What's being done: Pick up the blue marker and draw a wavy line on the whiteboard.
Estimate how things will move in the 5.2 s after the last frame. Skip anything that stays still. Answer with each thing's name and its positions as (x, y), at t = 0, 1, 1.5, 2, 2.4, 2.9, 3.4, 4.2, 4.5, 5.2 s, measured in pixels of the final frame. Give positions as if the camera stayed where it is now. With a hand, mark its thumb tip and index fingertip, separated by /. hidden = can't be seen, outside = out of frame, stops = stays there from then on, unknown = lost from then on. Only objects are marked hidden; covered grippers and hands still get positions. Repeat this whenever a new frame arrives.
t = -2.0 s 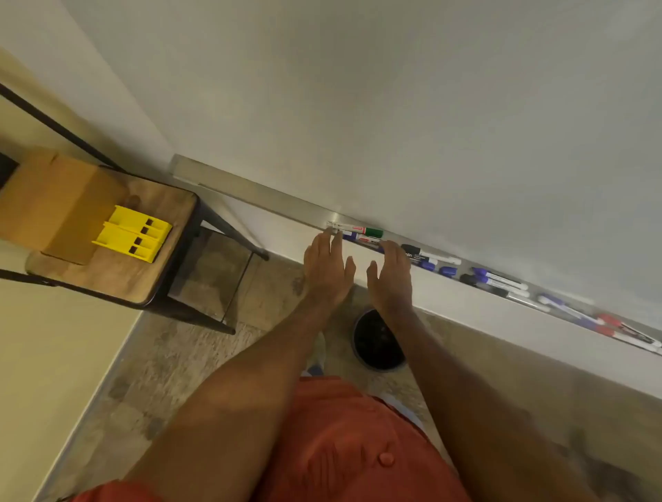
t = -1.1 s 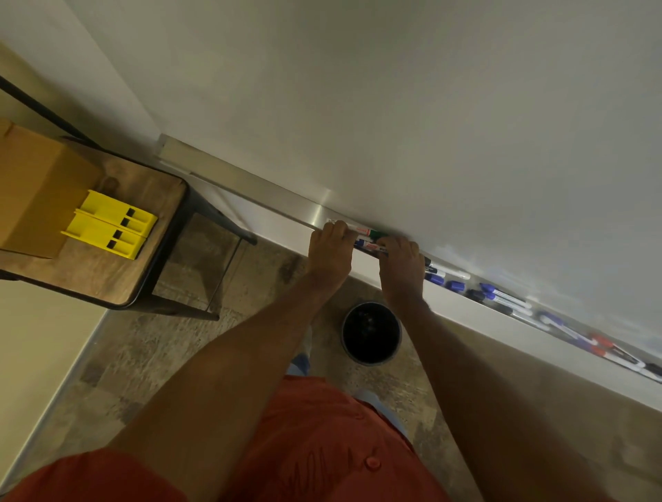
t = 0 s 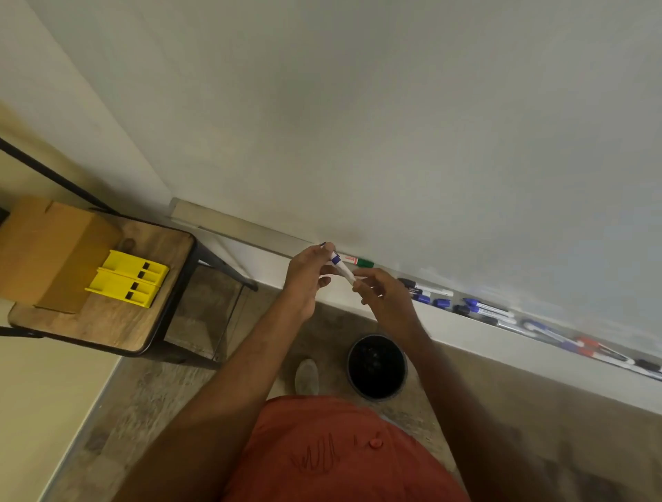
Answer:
blue marker with white cap: (343, 268) (559, 431) (626, 480) outside outside hidden hidden outside outside outside
left hand: (331, 246)/(334, 253) (526, 319)/(544, 368) (590, 346)/(618, 402) outside outside unknown
right hand: (357, 283)/(354, 274) (533, 386)/(534, 367) unknown

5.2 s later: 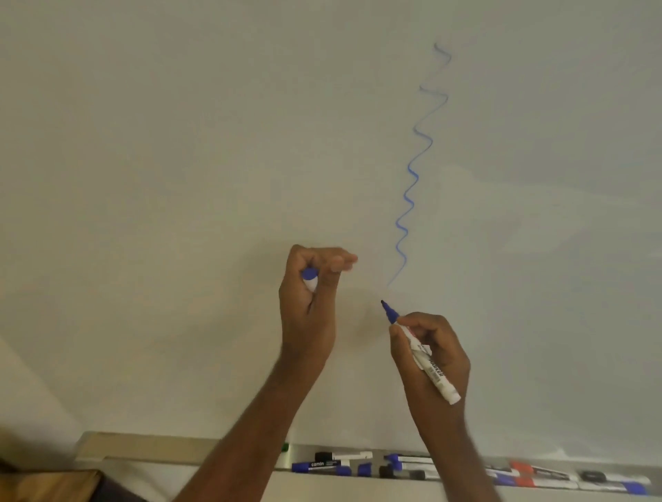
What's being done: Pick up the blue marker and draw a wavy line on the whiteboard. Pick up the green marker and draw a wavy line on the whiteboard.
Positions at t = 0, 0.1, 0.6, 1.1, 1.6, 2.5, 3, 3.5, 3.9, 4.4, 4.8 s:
blue marker with white cap: (421, 354) (423, 357) (336, 403) (300, 412) (271, 413) (219, 463) (201, 454) (206, 462) stops
green marker with white barrel: (247, 447) (247, 447) (247, 447) (247, 447) (247, 447) (247, 447) (247, 447) (247, 447) (247, 447) (253, 446) (261, 447)
left hand: (332, 255)/(336, 265) (301, 261)/(328, 284) (251, 318)/(289, 336) (240, 346)/(269, 351) (232, 368)/(247, 369) (183, 444)/(196, 441) (188, 447)/(183, 447) (196, 476)/(183, 457) (201, 475)/(191, 457) (245, 469)/(249, 452) (249, 471)/(255, 453)
right hand: (397, 334)/(399, 328) (393, 341)/(394, 333) (325, 394)/(316, 374) (281, 420)/(293, 401) (270, 424)/(275, 411) (218, 472)/(221, 452) (206, 469)/(213, 457) (211, 482)/(215, 460) (229, 476)/(226, 460) (277, 464)/(272, 452) (287, 458)/(279, 452)

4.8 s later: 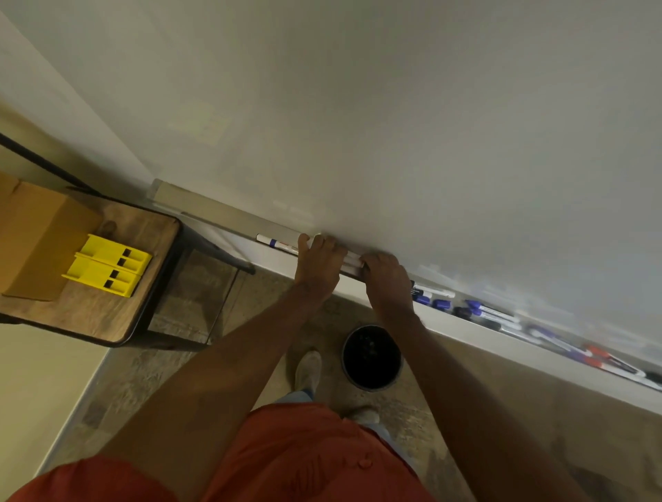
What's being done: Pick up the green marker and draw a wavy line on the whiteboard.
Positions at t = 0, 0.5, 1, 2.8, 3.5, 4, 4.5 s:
green marker with white barrel: (352, 259) (439, 282) outside hidden hidden hidden hidden
left hand: (330, 270)/(338, 257) (409, 277)/(409, 271) (611, 329)/(596, 322) unknown
right hand: (372, 273)/(364, 265) (433, 268)/(437, 257) outside unknown

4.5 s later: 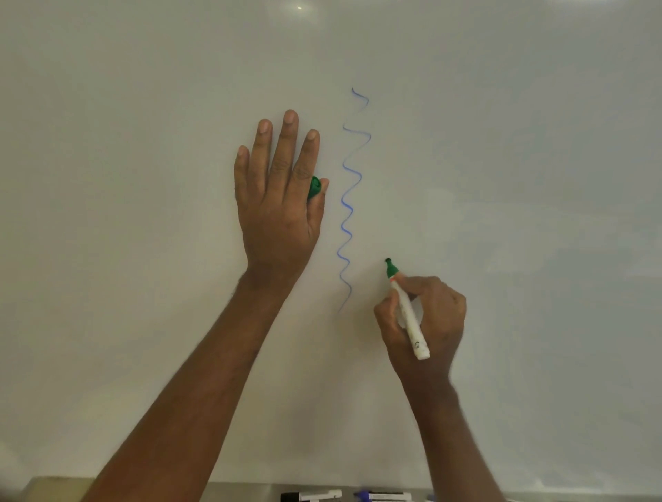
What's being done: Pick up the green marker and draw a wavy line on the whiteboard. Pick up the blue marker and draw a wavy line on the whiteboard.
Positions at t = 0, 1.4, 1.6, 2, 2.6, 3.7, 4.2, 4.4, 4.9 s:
green marker with white barrel: (408, 311) (389, 436) (380, 448) (359, 468) (353, 491) outside outside stops
left hand: (311, 175)/(300, 136) (363, 427)/(389, 448) (362, 443)/(389, 456) (349, 452)/(365, 459) (354, 468)/(365, 490) outside outside outside outside/(267, 500)
right hand: (400, 295)/(404, 286) outside/(407, 476) outside outside outside outside outside outside outside

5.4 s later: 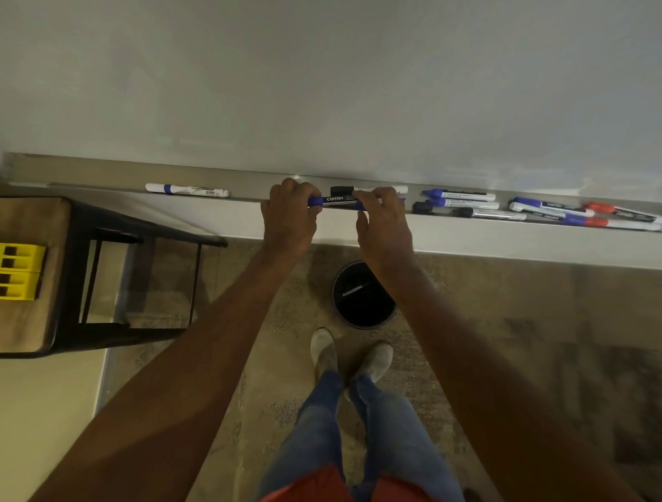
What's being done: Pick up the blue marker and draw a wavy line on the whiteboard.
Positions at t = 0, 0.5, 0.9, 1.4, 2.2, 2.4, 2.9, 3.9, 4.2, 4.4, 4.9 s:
blue marker with black label: (339, 200) (343, 192) (340, 194) (368, 293) (475, 359) (524, 363) hidden hidden hidden hidden hidden
left hand: (317, 206)/(315, 194) (331, 196)/(327, 186) (319, 188)/(323, 187) (341, 244)/(356, 265) (418, 219)/(447, 265) (447, 197)/(491, 245) unknown
right hand: (364, 216)/(361, 195) (365, 205)/(361, 188) (372, 204)/(367, 189) (357, 283)/(361, 272) (442, 305)/(451, 329) (488, 311)/(489, 308) unknown

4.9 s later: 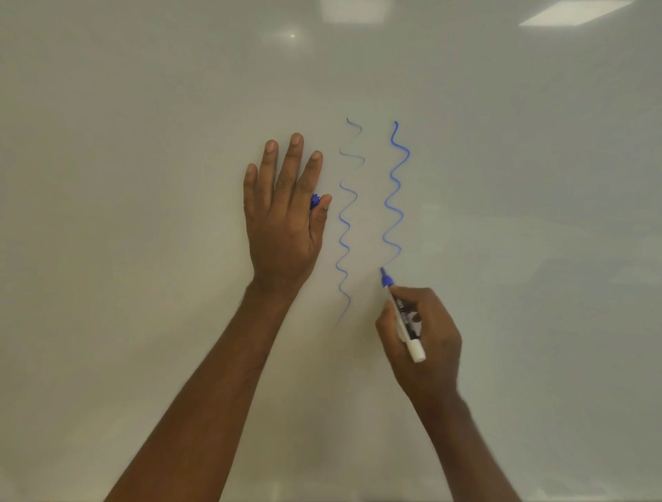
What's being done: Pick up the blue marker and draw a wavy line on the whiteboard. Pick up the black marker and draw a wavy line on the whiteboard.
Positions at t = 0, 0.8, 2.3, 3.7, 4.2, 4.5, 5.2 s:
blue marker with black label: (402, 316) (444, 431) outside outside outside outside outside
left hand: (318, 190)/(308, 153) (322, 356)/(347, 351) (287, 462)/(309, 484) outside outside outside outside
right hand: (396, 306)/(398, 293) (425, 421)/(422, 403) outside outside outside outside outside

